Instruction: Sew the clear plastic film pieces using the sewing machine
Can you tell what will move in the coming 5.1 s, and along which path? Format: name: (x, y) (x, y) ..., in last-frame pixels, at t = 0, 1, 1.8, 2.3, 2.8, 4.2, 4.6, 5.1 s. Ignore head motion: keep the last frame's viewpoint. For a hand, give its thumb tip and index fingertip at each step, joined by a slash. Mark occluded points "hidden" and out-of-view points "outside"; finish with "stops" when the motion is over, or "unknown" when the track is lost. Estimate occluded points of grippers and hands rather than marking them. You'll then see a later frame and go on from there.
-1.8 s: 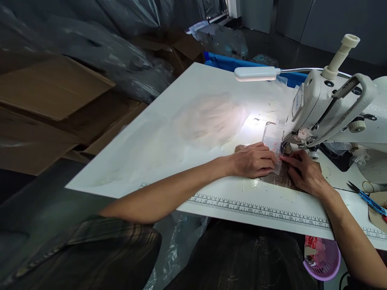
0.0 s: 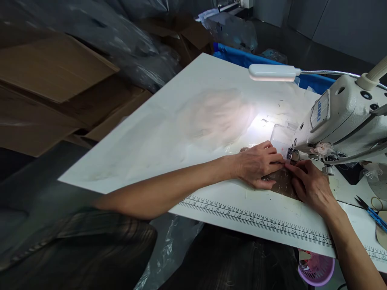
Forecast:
clear plastic film piece: (281, 151) (281, 139) (282, 136) (280, 150) (279, 153) (262, 170) stops
blue thread snips: (373, 214) (373, 214) (373, 214) (373, 214) (369, 214) (276, 156) (277, 157) (276, 154)
left hand: (275, 181)/(281, 170) (278, 179)/(283, 156) (281, 177)/(287, 151) (281, 170)/(285, 143) (275, 176)/(274, 157) (268, 157)/(277, 141) (267, 158)/(277, 143) (268, 160)/(277, 142)
right hand: (294, 174)/(284, 163) (304, 169)/(297, 162) (307, 166)/(303, 164) (303, 176)/(295, 170) (367, 211)/(362, 202) (276, 151)/(276, 169) (277, 158)/(276, 170) (278, 151)/(276, 165)

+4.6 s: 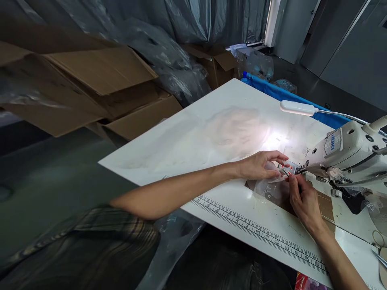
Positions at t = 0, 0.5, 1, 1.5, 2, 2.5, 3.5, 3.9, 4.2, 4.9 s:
clear plastic film piece: (272, 185) (273, 184) (273, 153) (275, 150) (274, 151) (276, 150) (278, 146) (277, 148) stops
blue thread snips: (287, 174) (287, 171) (293, 178) (293, 179) (292, 181) (290, 159) (291, 153) (292, 152) (290, 152) (294, 150)
left hand: (279, 174)/(289, 161) (280, 176)/(288, 160) (278, 152)/(272, 137) (274, 149)/(271, 129) (273, 150)/(272, 130) (280, 145)/(277, 128) (286, 144)/(282, 132) (284, 148)/(280, 134) (280, 149)/(280, 133) (280, 154)/(281, 137)
right hand: (290, 175)/(284, 186) (291, 168)/(284, 182) (299, 176)/(287, 187) (300, 178)/(290, 193) (296, 180)/(285, 190) (282, 156)/(281, 152) (285, 146)/(282, 155) (284, 146)/(281, 152) (280, 147)/(277, 146) (280, 143)/(283, 154)

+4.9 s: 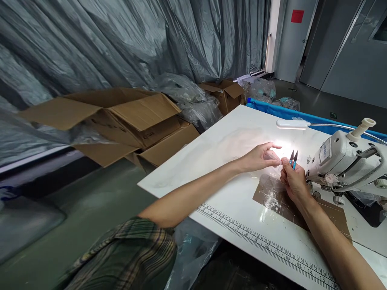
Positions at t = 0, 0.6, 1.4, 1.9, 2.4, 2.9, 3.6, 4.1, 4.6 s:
clear plastic film piece: (277, 160) (274, 161) (267, 161) (285, 188) (282, 196) (280, 199) (285, 208) (282, 207) (280, 205)
blue thread snips: (293, 160) (290, 165) (269, 186) (317, 215) (309, 193) (324, 208) (326, 218) (320, 210) hidden
left hand: (282, 166)/(282, 150) (279, 156)/(277, 149) (272, 155)/(272, 146) (294, 185)/(290, 186) (291, 193)/(284, 197) (299, 241)/(296, 241) (294, 215)/(282, 209) (290, 199)/(285, 192) (296, 182)/(296, 183)
right hand: (280, 155)/(286, 166) (279, 160)/(283, 171) (265, 186)/(259, 177) (312, 216)/(305, 209) (306, 199)/(305, 188) (319, 204)/(315, 203) (316, 209)/(315, 197) (317, 214)/(314, 203) (307, 185)/(307, 183)

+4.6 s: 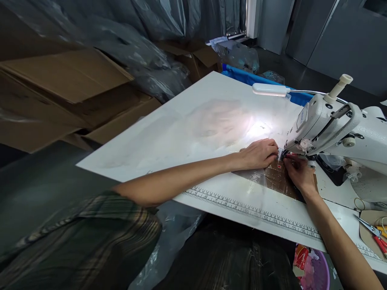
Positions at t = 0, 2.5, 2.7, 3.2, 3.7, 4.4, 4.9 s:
clear plastic film piece: (259, 177) (255, 171) (256, 184) (265, 178) (268, 171) (271, 173) (264, 177)
left hand: (274, 155)/(275, 157) (264, 142)/(263, 144) (273, 185)/(261, 175) (271, 172)/(270, 173) (271, 172)/(274, 164) (275, 175)/(276, 166) (272, 185)/(274, 187)

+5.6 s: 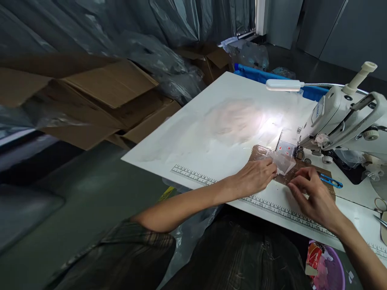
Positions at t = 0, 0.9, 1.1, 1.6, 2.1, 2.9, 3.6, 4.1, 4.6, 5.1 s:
clear plastic film piece: (281, 164) (280, 184) (275, 191) (278, 177) (279, 167) (270, 159) (272, 156) (273, 156) (267, 155) (260, 168)
tan fabric piece: outside outside outside outside outside outside outside outside (332, 201) (296, 210)
left hand: (276, 173)/(272, 175) (279, 209)/(288, 212) (280, 217)/(289, 180) (280, 174)/(267, 166) (296, 190)/(297, 174) (295, 178)/(292, 177) (291, 178)/(291, 182) (300, 186)/(289, 182) (289, 170)/(273, 171) (301, 198)/(297, 190)
right hand: (289, 184)/(290, 189) (279, 179)/(281, 193) (273, 189)/(278, 195) (295, 188)/(285, 188) (308, 177)/(299, 170) (309, 191)/(307, 192) (293, 204)/(290, 212) (385, 235)/(379, 232) (377, 200)/(365, 213) (294, 192)/(294, 193)

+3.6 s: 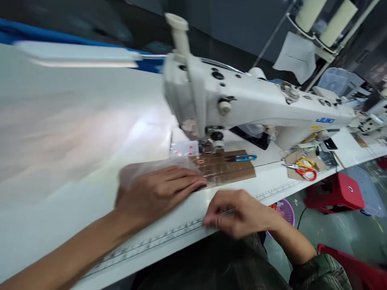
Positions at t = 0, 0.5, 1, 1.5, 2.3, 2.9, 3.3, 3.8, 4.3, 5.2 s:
clear plastic film piece: (157, 171) (155, 171) (147, 173) (141, 198) (141, 198) (141, 198) (141, 198) (141, 198) (141, 198) (131, 183)
tan fabric piece: (299, 165) (300, 161) (255, 175) (219, 209) (198, 170) (199, 168) (196, 163) (195, 160) (191, 140) (185, 134)
left hand: (200, 182)/(208, 183) (209, 186)/(202, 186) (190, 176)/(174, 187) (214, 198)/(210, 190) (198, 152)/(201, 148) (197, 155)/(201, 144) (193, 150)/(200, 138) (190, 147)/(196, 134) (194, 160)/(196, 162) (153, 146)/(158, 147)
right hand: (207, 210)/(210, 219) (293, 174)/(290, 173) (273, 158)/(273, 171) (196, 201)/(208, 196) (198, 178)/(197, 167) (205, 174)/(198, 167) (204, 172)/(196, 167) (204, 170)/(197, 170) unknown

